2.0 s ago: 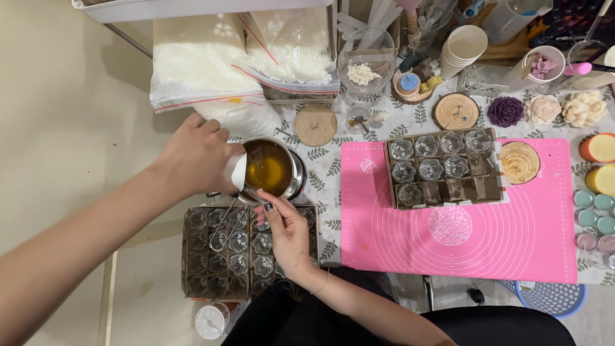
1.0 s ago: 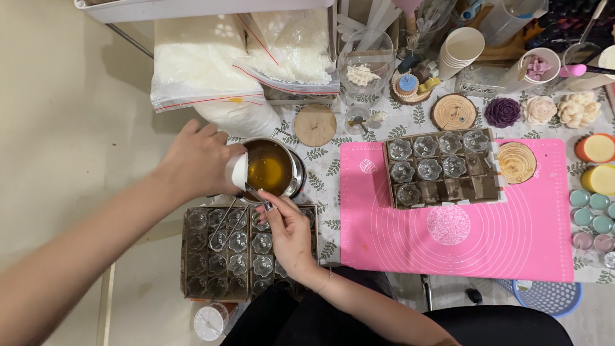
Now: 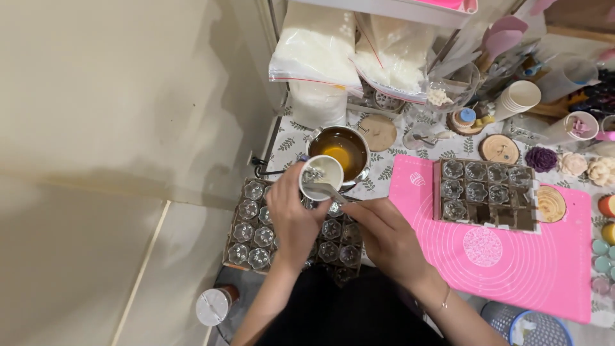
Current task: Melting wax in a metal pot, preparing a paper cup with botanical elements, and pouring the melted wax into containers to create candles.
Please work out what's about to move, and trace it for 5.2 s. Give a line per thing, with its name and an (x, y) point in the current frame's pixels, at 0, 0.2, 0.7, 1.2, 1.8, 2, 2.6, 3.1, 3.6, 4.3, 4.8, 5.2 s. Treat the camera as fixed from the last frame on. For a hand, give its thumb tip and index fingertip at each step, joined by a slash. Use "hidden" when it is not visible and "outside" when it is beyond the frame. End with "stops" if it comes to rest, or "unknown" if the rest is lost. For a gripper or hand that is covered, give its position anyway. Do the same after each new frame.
white paper cup with dried botanicals: (321, 178) (321, 185) (383, 192) (514, 211) (508, 118) (488, 117) (480, 124) stops
large metal spoon: (329, 191) (332, 193) (401, 198) (565, 222) outside outside outside (595, 187) (581, 193) (540, 204) (537, 193) (546, 193)
small white-handled utensil: (432, 136) (432, 136) (432, 136) hidden hidden hidden hidden hidden hidden (444, 122) (436, 118) (480, 116)
left hand: (331, 194)/(299, 164) (332, 202)/(303, 171) (392, 211)/(366, 174) (519, 236)/(506, 191) (526, 132)/(502, 108) (505, 130)/(479, 108) (484, 159)/(462, 142) (453, 200)/(444, 189) (431, 183)/(419, 168) (436, 125)/(433, 118) (412, 123)/(409, 116) (445, 126)/(439, 116)
right hand: (360, 220)/(349, 204) (356, 225)/(343, 208) (423, 235)/(416, 220) (607, 252)/(604, 235) outside outside outside outside outside (599, 220)/(577, 211) (595, 209)/(573, 201) (604, 210)/(583, 202)

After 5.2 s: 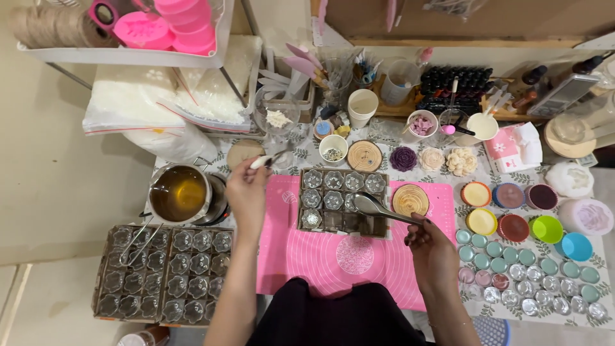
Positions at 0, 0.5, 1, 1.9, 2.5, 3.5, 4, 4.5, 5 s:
large metal spoon: (384, 211) (401, 213) (406, 221) (394, 226) (381, 205) (414, 197) (377, 192) (370, 205) (380, 197)
small white-handled utensil: (267, 160) (329, 143) (335, 139) (334, 153) stops
small clear plastic cup: (280, 156) (280, 156) (280, 156) (280, 156) (281, 158) (272, 221) (269, 227) (269, 226) (274, 231)
ringed wood slice coaster: (410, 201) (410, 201) (410, 201) (410, 201) (410, 201) (410, 201) (410, 201) (410, 201) (422, 215)
left hand: (264, 166)/(261, 157) (331, 145)/(329, 138) (331, 149)/(335, 142) (333, 167)/(335, 150) (290, 176)/(265, 163) (285, 228)/(263, 210) (283, 235)/(261, 220) (284, 236)/(259, 218) (288, 241)/(265, 223)
right hand: (429, 223)/(415, 216) (448, 225)/(433, 219) (453, 232)/(437, 225) (441, 235)/(426, 228) (424, 218)/(413, 213) (455, 214)/(445, 204) (410, 199)/(400, 193) (417, 210)/(425, 196) (408, 230)/(440, 200)

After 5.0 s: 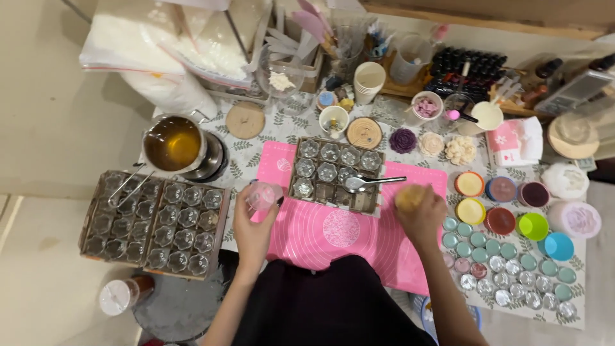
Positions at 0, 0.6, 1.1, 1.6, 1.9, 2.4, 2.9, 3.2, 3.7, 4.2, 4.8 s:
small clear plastic cup: (262, 197) (240, 201) (263, 199) (273, 195) stops
ringed wood slice coaster: (410, 199) (268, 206) (271, 196) stops
metal melting pot with wire handle: (174, 144) (174, 144) (174, 144) (174, 144) (174, 144) (176, 142) (174, 144) (175, 153) (185, 181) (195, 199) (209, 197)
left hand: (275, 206)/(254, 186) (235, 209)/(217, 186) (244, 207)/(235, 184) (216, 216)/(207, 187) (135, 200)/(101, 177) (155, 195)/(159, 201) (165, 188)/(167, 194) (166, 199)/(167, 207) (183, 232)/(185, 239) (200, 249)/(201, 260) (214, 248)/(217, 255)
right hand: (395, 212)/(430, 186) (260, 223)/(269, 186) (252, 216)/(272, 191) (250, 217)/(272, 189) (268, 227)/(283, 208) (291, 231)/(297, 221) (285, 234)/(288, 227) (276, 227)/(277, 222) (298, 228)/(295, 224) (394, 187)/(403, 190) (399, 221)/(398, 218)

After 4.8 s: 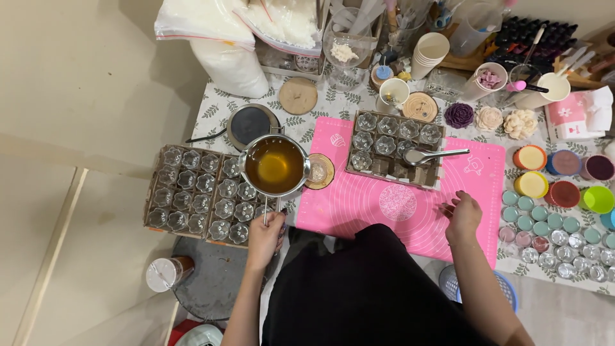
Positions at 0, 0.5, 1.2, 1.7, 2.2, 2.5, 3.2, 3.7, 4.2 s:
right hand: (461, 194)/(457, 192) (450, 200)/(446, 199) (439, 200)/(434, 199) (436, 200)/(430, 199) (431, 200)/(425, 199) (430, 201)/(423, 200) (425, 201)/(417, 201) (417, 200)/(409, 200) (407, 198)/(398, 199)

